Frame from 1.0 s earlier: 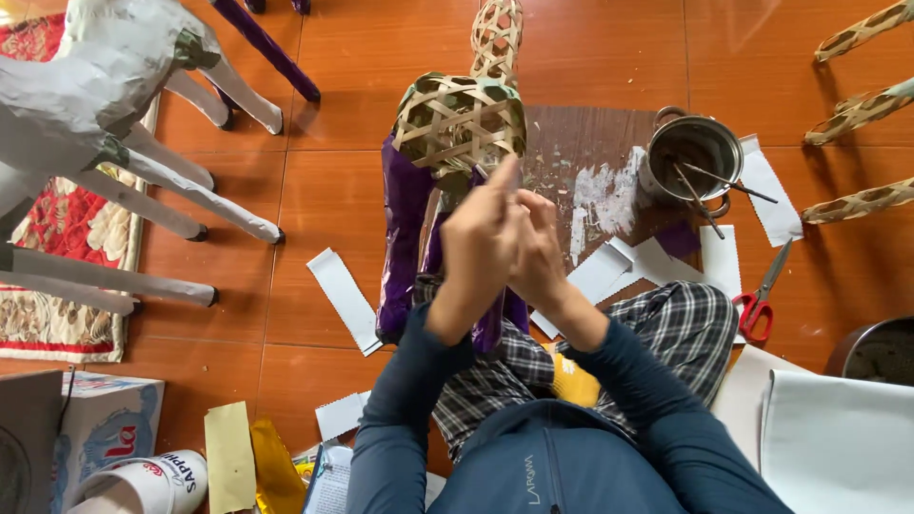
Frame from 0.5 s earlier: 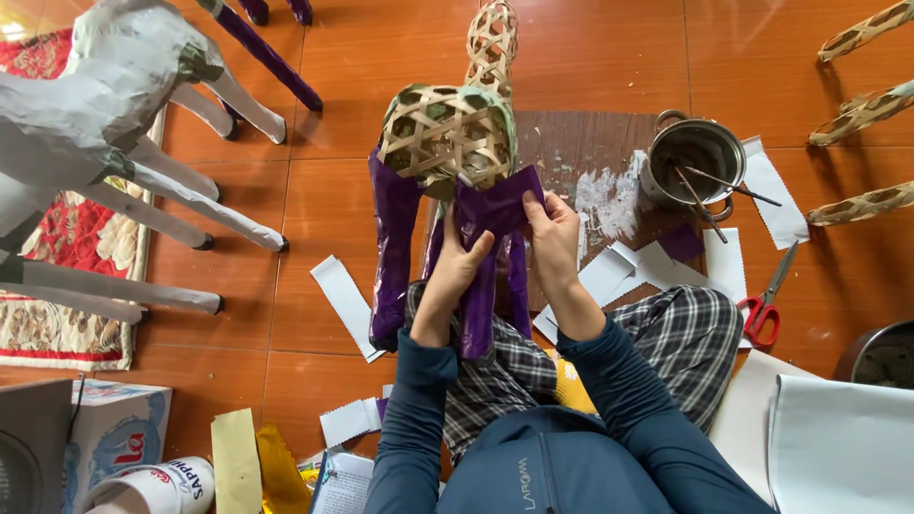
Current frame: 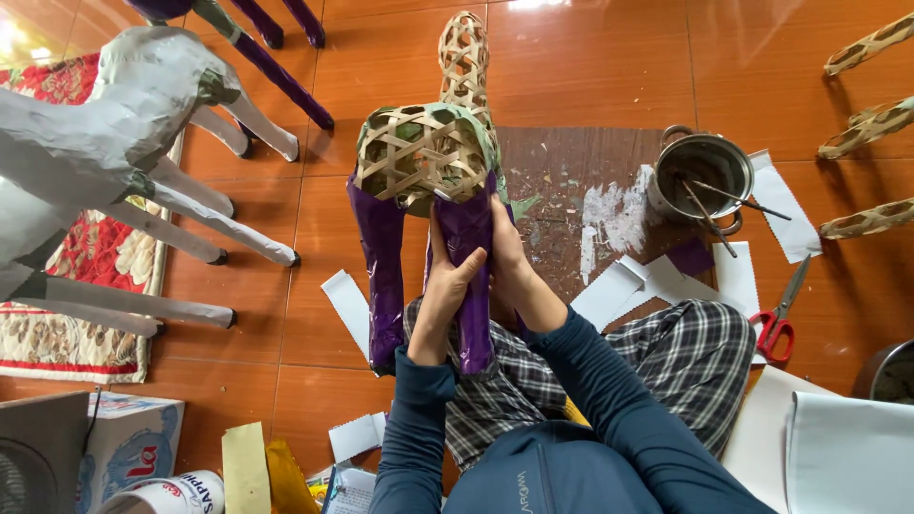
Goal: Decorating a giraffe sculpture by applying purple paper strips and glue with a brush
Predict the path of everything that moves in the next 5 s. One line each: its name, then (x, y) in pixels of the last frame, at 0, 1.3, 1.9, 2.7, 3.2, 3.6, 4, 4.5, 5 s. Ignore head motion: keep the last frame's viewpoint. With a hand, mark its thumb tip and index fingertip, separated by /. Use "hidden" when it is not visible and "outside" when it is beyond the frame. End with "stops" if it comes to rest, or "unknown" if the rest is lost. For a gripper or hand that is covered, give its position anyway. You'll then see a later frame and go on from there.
woven bamboo giraffe with purple legs: (426, 193) (400, 184) stops
purple paper piece: (466, 221) (436, 196) (454, 195) stops
white paper strip: (606, 296) (606, 296) (606, 296) (587, 298) (579, 297) (580, 295) (572, 264) (542, 295) (616, 280)
white paper strip: hidden hidden hidden hidden hidden hidden (562, 312) (683, 299) (736, 311)
left hand: (488, 249)/(434, 206) (506, 304)/(449, 254) (512, 336)/(520, 338) (545, 338)/(532, 314) (540, 347)/(545, 323) (547, 313)/(545, 278) (555, 300)/(542, 261) (532, 322)/(531, 308) (594, 321)/(596, 281)
right hand: (486, 183)/(467, 194) (429, 191)/(457, 120) (632, 300)/(637, 290) (636, 302)/(630, 294) (584, 295)/(599, 289) (570, 298)/(568, 285) (566, 292)/(566, 283) (721, 291)/(736, 280) (626, 310)/(647, 272)

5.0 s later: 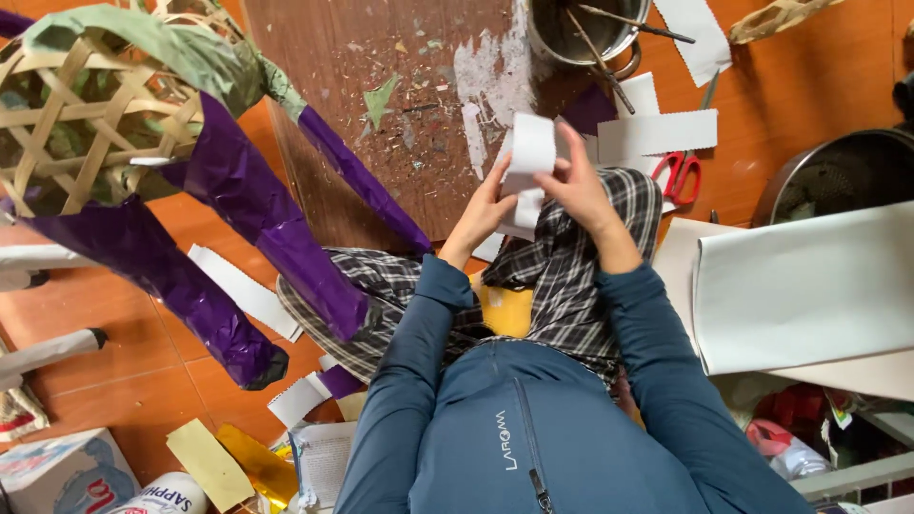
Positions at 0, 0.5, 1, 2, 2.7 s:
white paper strip: (526, 174) (495, 188) (488, 195) (444, 196) (440, 202)
white paper strip: (533, 154) (607, 115) (604, 135) stops
thin wooden glue brush: (601, 63) (601, 63) (602, 48) (494, 213) (473, 278)
left hand: (516, 202)/(510, 154) (482, 231)/(465, 220) (465, 220)/(459, 210) (474, 237)/(464, 212) (472, 232)/(482, 225)
right hand: (550, 179)/(567, 126) (598, 128)/(610, 120) (610, 97)/(606, 65) (522, 212)/(516, 205) (543, 288)/(530, 270)

